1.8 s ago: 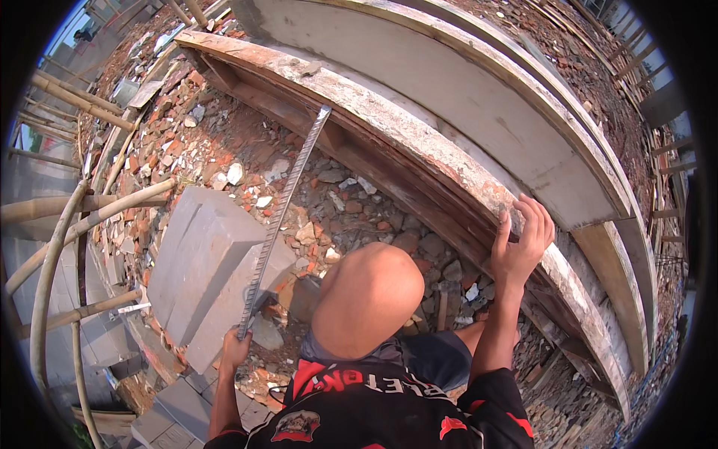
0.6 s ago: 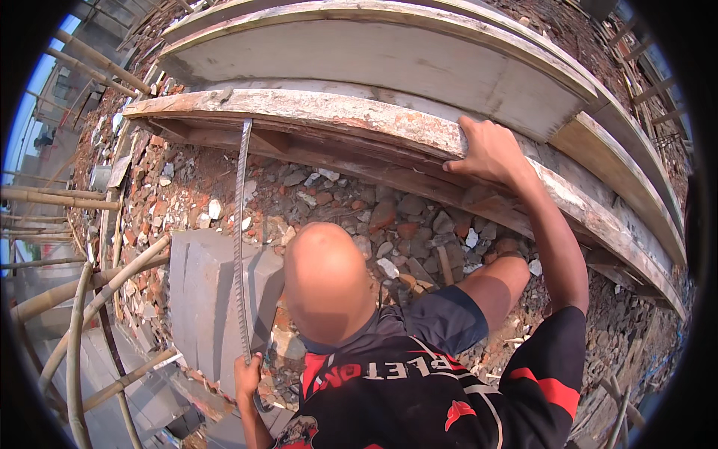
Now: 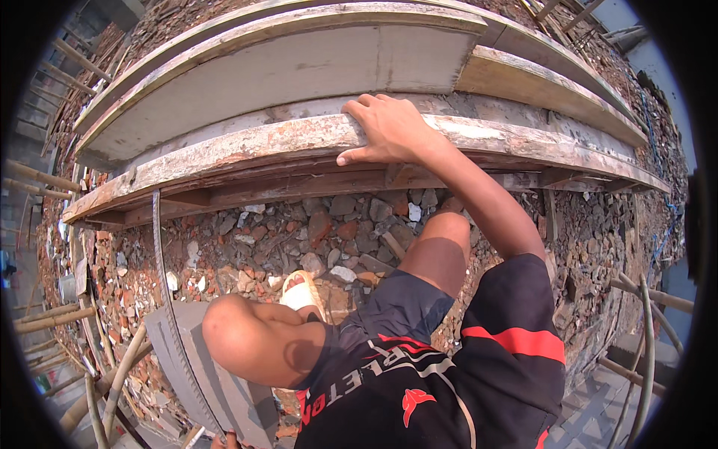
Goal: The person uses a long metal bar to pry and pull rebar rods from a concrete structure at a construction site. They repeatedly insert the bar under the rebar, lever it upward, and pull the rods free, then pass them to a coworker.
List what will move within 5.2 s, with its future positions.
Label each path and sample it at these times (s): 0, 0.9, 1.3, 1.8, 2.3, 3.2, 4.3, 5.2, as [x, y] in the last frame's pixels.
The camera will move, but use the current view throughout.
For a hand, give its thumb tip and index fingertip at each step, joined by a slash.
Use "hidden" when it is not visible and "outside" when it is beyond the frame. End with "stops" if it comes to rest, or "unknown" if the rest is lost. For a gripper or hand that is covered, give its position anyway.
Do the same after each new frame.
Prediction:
ribbed steel crowbar: [171, 320] [244, 279] [242, 316] [221, 309] [200, 309] [126, 296] [178, 315] [97, 340]
left hand: [232, 431]/[228, 432] [276, 392]/[277, 396] [219, 399]/[216, 405] [215, 388]/[206, 394] [199, 352]/[185, 358] [124, 295]/[126, 303] [177, 331]/[175, 344] unknown
right hand: [345, 159]/[356, 112] [358, 140]/[370, 103] unknown

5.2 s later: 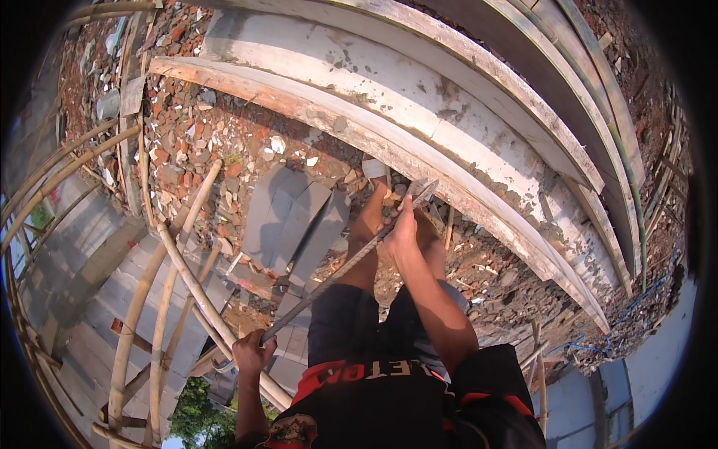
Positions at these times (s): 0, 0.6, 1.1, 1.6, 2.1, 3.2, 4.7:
ribbed steel crowbar: [331, 281] [545, 192] [514, 201] [525, 96] [541, 156] [448, 297] [335, 318]
left hand: [275, 337]/[264, 335] [472, 138]/[464, 145] [444, 134]/[436, 142] [441, 116]/[434, 125] [445, 140]/[442, 136] [363, 198]/[375, 202] [368, 182]/[371, 200]

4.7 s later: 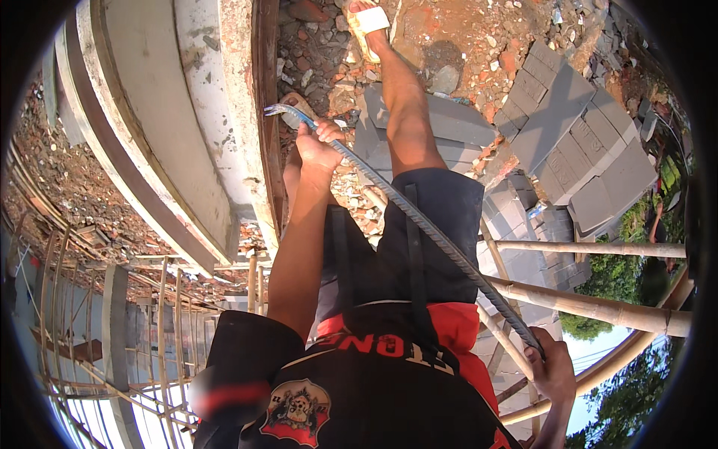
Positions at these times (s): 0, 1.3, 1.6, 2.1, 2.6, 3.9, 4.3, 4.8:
ribbed steel crowbar: [432, 232] [377, 276] [383, 285] [384, 293] [348, 309] [334, 266] [356, 292] [345, 304]
left hand: [303, 122]/[314, 125] [287, 140]/[297, 154] [283, 138]/[290, 151] [288, 134]/[294, 148] [282, 140]/[287, 148] [286, 135]/[294, 147] [299, 148]/[298, 159] [297, 158]/[296, 169]
right hand: [528, 355]/[530, 335] [438, 377]/[443, 370] [454, 397]/[453, 376] [446, 417]/[452, 393] [387, 448]/[401, 430] [386, 426]/[377, 405] [401, 444]/[394, 425] [370, 448]/[376, 431]

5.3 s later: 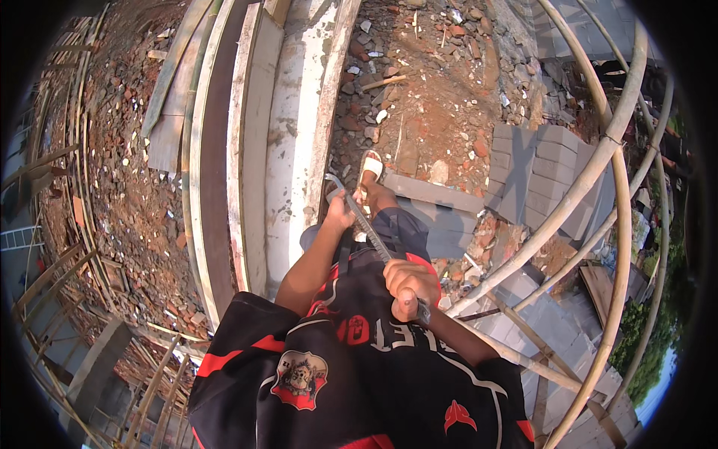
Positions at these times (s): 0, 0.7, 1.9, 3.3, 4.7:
ribbed steel crowbar: [376, 241] [367, 261] [362, 256] [390, 233] [404, 211]
left hand: [339, 190]/[349, 193] [254, 258]/[258, 254] [274, 241]/[270, 231] [325, 219]/[324, 215] [318, 201]/[306, 196]
right hand: [406, 292]/[403, 295] [405, 287]/[400, 290] [395, 284]/[388, 290] [454, 289]/[463, 292] [483, 259]/[499, 266]

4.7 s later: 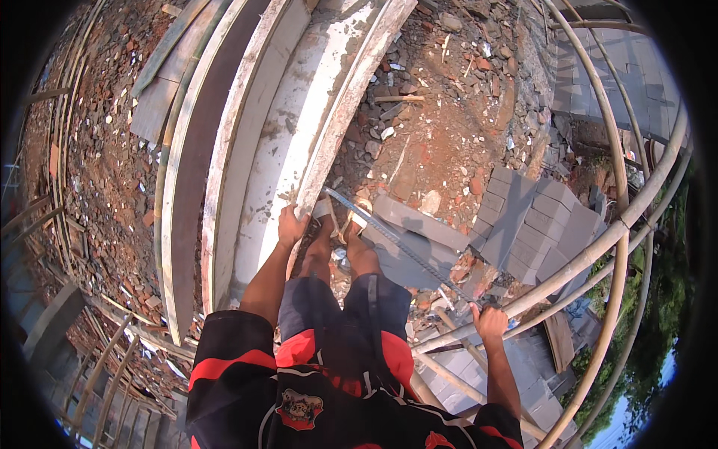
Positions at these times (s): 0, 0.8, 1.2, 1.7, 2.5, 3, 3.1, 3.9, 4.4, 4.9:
ribbed steel crowbar: [398, 242] [415, 238] [405, 231] [378, 227] [416, 241] [430, 214] [424, 193] [326, 85] [415, 69] [422, 15]
left hand: [307, 214]/[294, 205] [285, 198]/[273, 202] [291, 204]/[276, 206] [291, 206]/[280, 205] [317, 216]/[311, 218] [279, 224]/[288, 229] [281, 211]/[292, 210] [153, 105]/[199, 65] [299, 135]/[316, 132] [322, 157]/[330, 154]
right hand: [472, 306]/[486, 314] [494, 265]/[494, 274] [490, 250]/[490, 256] [470, 235]/[470, 239] [479, 292]/[494, 291] [556, 282]/[587, 275] [557, 274]/[588, 268] [500, 92]/[505, 92] [537, 9]/outside outside

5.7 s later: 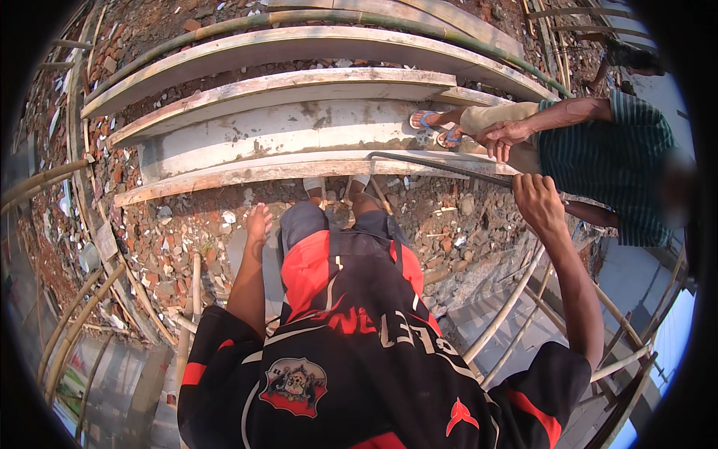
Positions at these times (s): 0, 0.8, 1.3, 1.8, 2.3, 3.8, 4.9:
ribbed steel crowbar: [460, 171] [443, 122] [479, 159] stops
left hand: [265, 202]/[268, 202] [295, 195]/[298, 191] [298, 185]/[301, 185] [283, 196]/[285, 197] [275, 192]/[279, 193] [319, 237]/[318, 237] [320, 246]/[318, 245]
right hand: [528, 188]/[529, 190] [483, 111]/[492, 111] [520, 204]/[525, 190] [425, 267]/[429, 261] [429, 262]/[432, 259] [445, 208]/[442, 206] [436, 205]/[432, 203]

